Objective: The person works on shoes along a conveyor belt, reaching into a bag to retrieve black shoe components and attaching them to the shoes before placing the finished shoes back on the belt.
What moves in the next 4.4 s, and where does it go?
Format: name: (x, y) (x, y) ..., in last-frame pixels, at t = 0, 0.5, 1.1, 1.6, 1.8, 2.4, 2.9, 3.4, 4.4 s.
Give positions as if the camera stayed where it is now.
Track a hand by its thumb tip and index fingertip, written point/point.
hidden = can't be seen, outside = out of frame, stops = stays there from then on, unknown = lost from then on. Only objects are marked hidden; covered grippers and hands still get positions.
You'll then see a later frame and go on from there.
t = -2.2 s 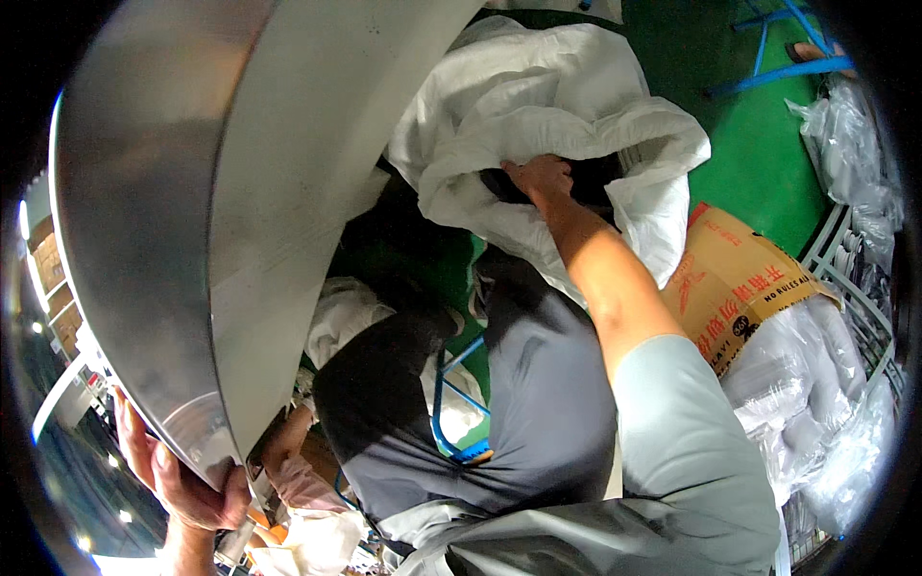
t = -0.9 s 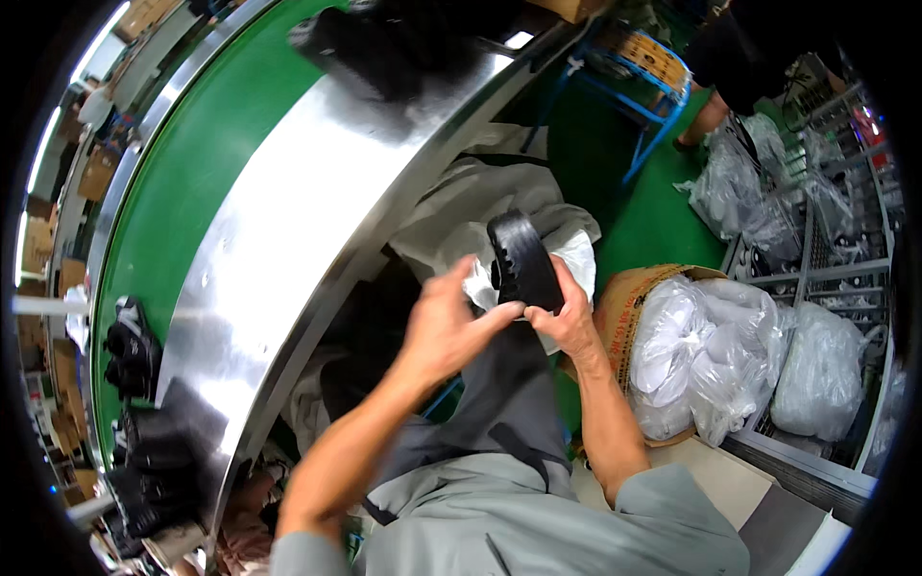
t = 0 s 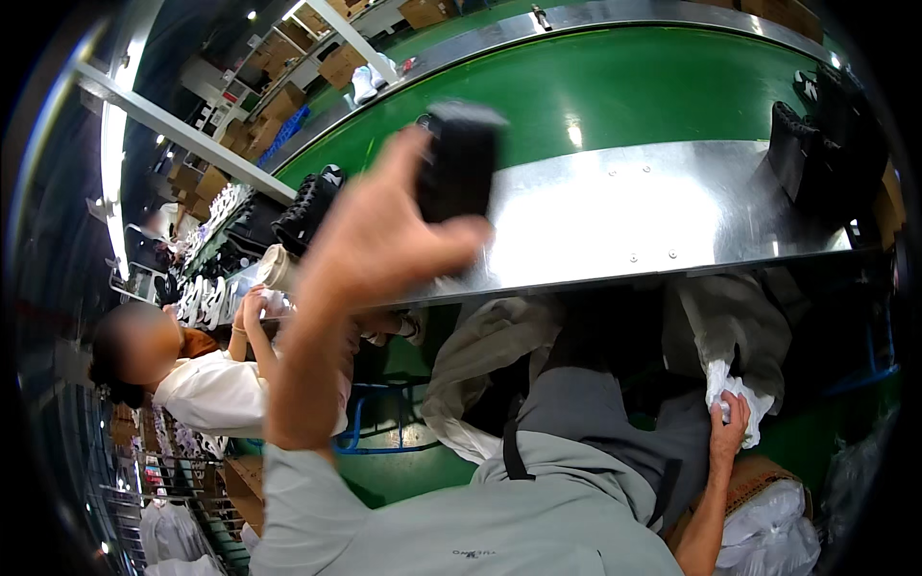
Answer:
stack of black perforated shoe inserts: (458, 170) (335, 207) (337, 223) hidden hidden hidden hidden hidden (279, 232)
stack of black perforated shoe inserts: hidden hidden hidden hidden hidden hidden (702, 393) (773, 380) (555, 272)
left hand: (475, 246)/(429, 156) (363, 203)/(332, 198) (362, 195)/(319, 190) (729, 394)/(731, 383) (711, 396)/(694, 379) (739, 350)/(752, 337) (720, 328)/(737, 348) (778, 337)/(773, 300) (567, 344)/(497, 262)
right hand: (710, 407)/(721, 395) (711, 407)/(721, 394) (712, 412)/(721, 400) (710, 435)/(713, 437) (692, 483)/(692, 486) (707, 406)/(728, 409) (719, 402)/(727, 399) (777, 402)/(794, 386) (616, 245)/(600, 222)

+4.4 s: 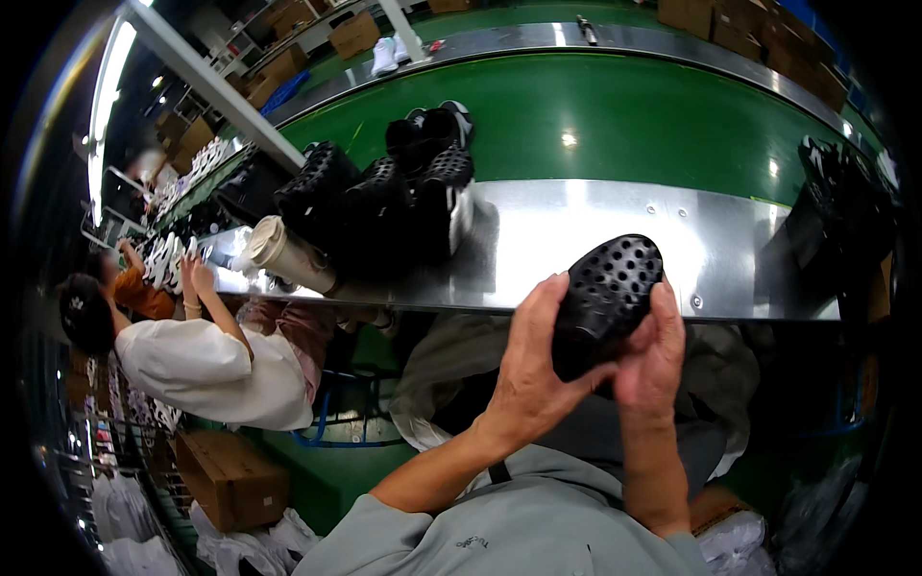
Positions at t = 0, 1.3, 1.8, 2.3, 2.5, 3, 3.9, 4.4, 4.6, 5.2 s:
stack of black perforated shoe inserts: hidden hidden hidden hidden hidden hidden (688, 401) (685, 429) (690, 432) (705, 432)
left hand: (603, 371)/(559, 281) (359, 181)/(325, 172) (716, 375)/(726, 375) (736, 369)/(744, 380) (742, 373)/(748, 390) (739, 397)/(752, 401) (740, 400)/(748, 403) (747, 390)/(753, 394) (742, 377)/(753, 391) (738, 382)/(755, 388)
right hand: (666, 287)/(649, 259) (644, 369)/(638, 358) (616, 471)/(617, 471) (657, 450)/(661, 443) (666, 435)/(667, 430) (694, 410)/(704, 412) (699, 390)/(703, 388) (708, 431)/(696, 435) (710, 442)/(700, 441) (721, 448)/(713, 433)

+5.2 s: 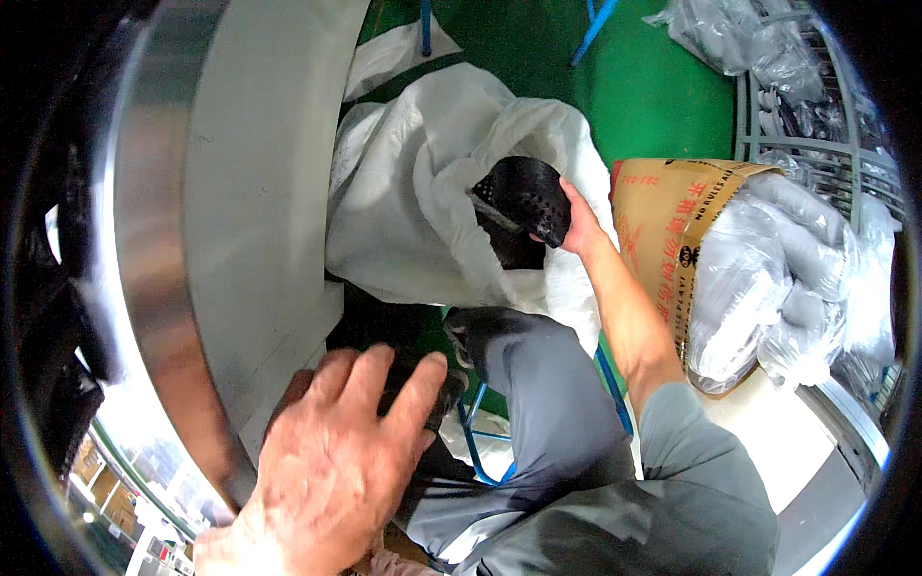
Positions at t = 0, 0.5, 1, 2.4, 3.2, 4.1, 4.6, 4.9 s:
stack of black perforated shoe inserts: (521, 199) (544, 408) (336, 561) hidden hidden hidden hidden hidden
stack of black perforated shoe inserts: hidden hidden hidden hidden hidden (493, 188) (493, 188) (501, 207)
left hand: (404, 452)/(430, 371) (518, 523)/(551, 449) (215, 574)/(208, 514) (214, 480)/(209, 442) (182, 485)/(184, 455) outside/(136, 574) outside outside
right hand: (558, 173)/(528, 181) (621, 287)/(512, 305) outside unknown

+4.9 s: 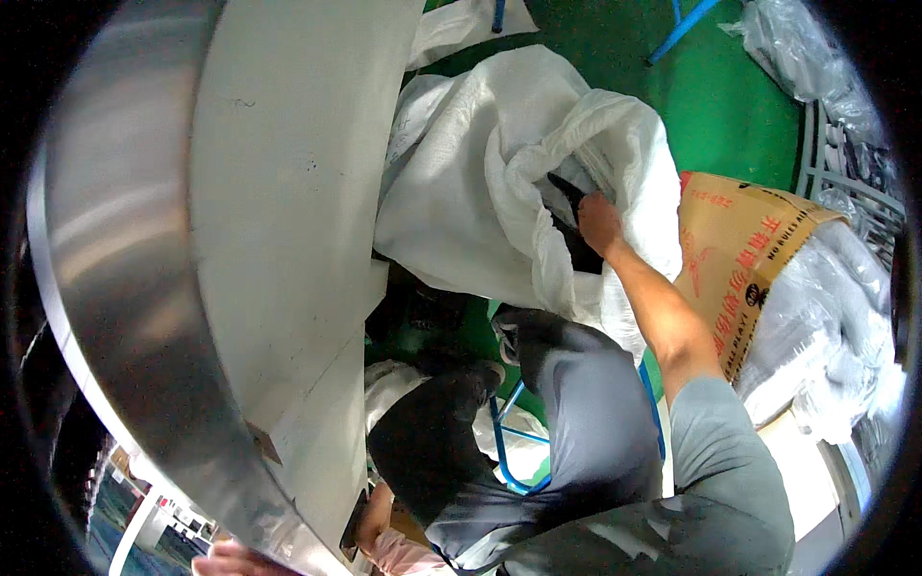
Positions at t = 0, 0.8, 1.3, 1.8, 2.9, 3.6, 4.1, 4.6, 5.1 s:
stack of black perforated shoe inserts: (571, 199) (537, 545) outside hidden hidden hidden hidden hidden hidden
left hand: outside outside outside/(225, 563) (298, 545)/(292, 500) (564, 502)/(576, 467) outside/(223, 569) (202, 511)/(200, 491) (201, 517)/(199, 495) (206, 523)/(199, 502)
right hand: (586, 215)/(584, 206) (658, 523)/(646, 521) unknown

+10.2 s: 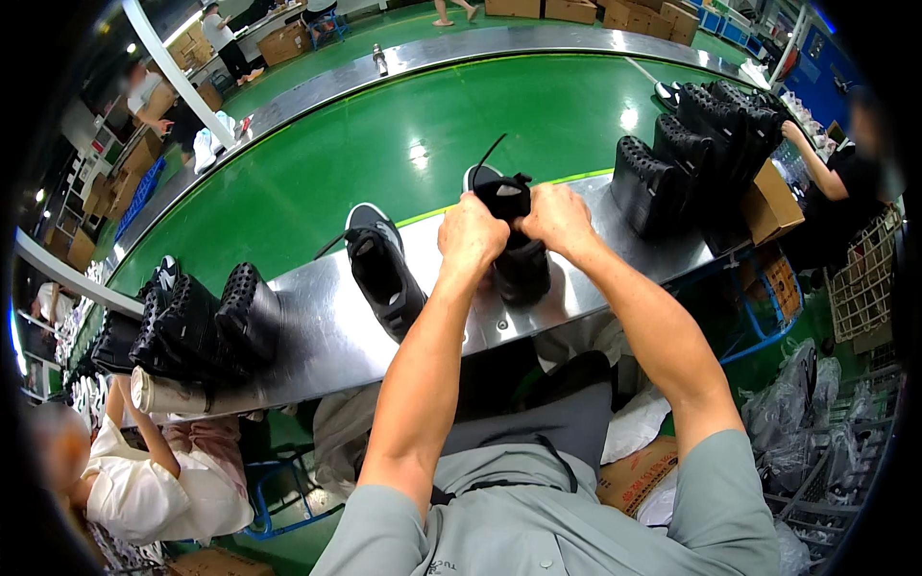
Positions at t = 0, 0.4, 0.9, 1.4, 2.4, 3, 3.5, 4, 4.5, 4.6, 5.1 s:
black sneaker with white trim: (383, 271) (383, 271) (383, 271) (383, 271) (402, 261) (425, 268) (393, 276) (397, 267) (391, 274) (388, 271) (388, 279)
black sneaker with white trim: (511, 238) (514, 229) (480, 230) stops
single black perforated shoe insert: hidden hidden (145, 318) (336, 239) (432, 276) (414, 244) (392, 279) hidden hidden hidden hidden
left hand: (495, 227)/(471, 208) (439, 268)/(388, 247) (177, 298)/(150, 308) (350, 321)/(288, 300) (387, 234)/(376, 228) (394, 231)/(395, 227) (375, 275)/(359, 253) (396, 268)/(387, 272) (364, 281)/(365, 268) (366, 279)/(369, 264) (377, 299)/(377, 283)
right hand: (524, 221)/(534, 212) (532, 221)/(545, 203) (499, 216)/(522, 207) (357, 262)/(360, 246) (451, 283)/(482, 261) (417, 262)/(430, 249) (400, 284)/(426, 287) (396, 279)/(423, 276) (393, 290)/(420, 276) (392, 292)/(420, 279) (401, 295)/(420, 283)

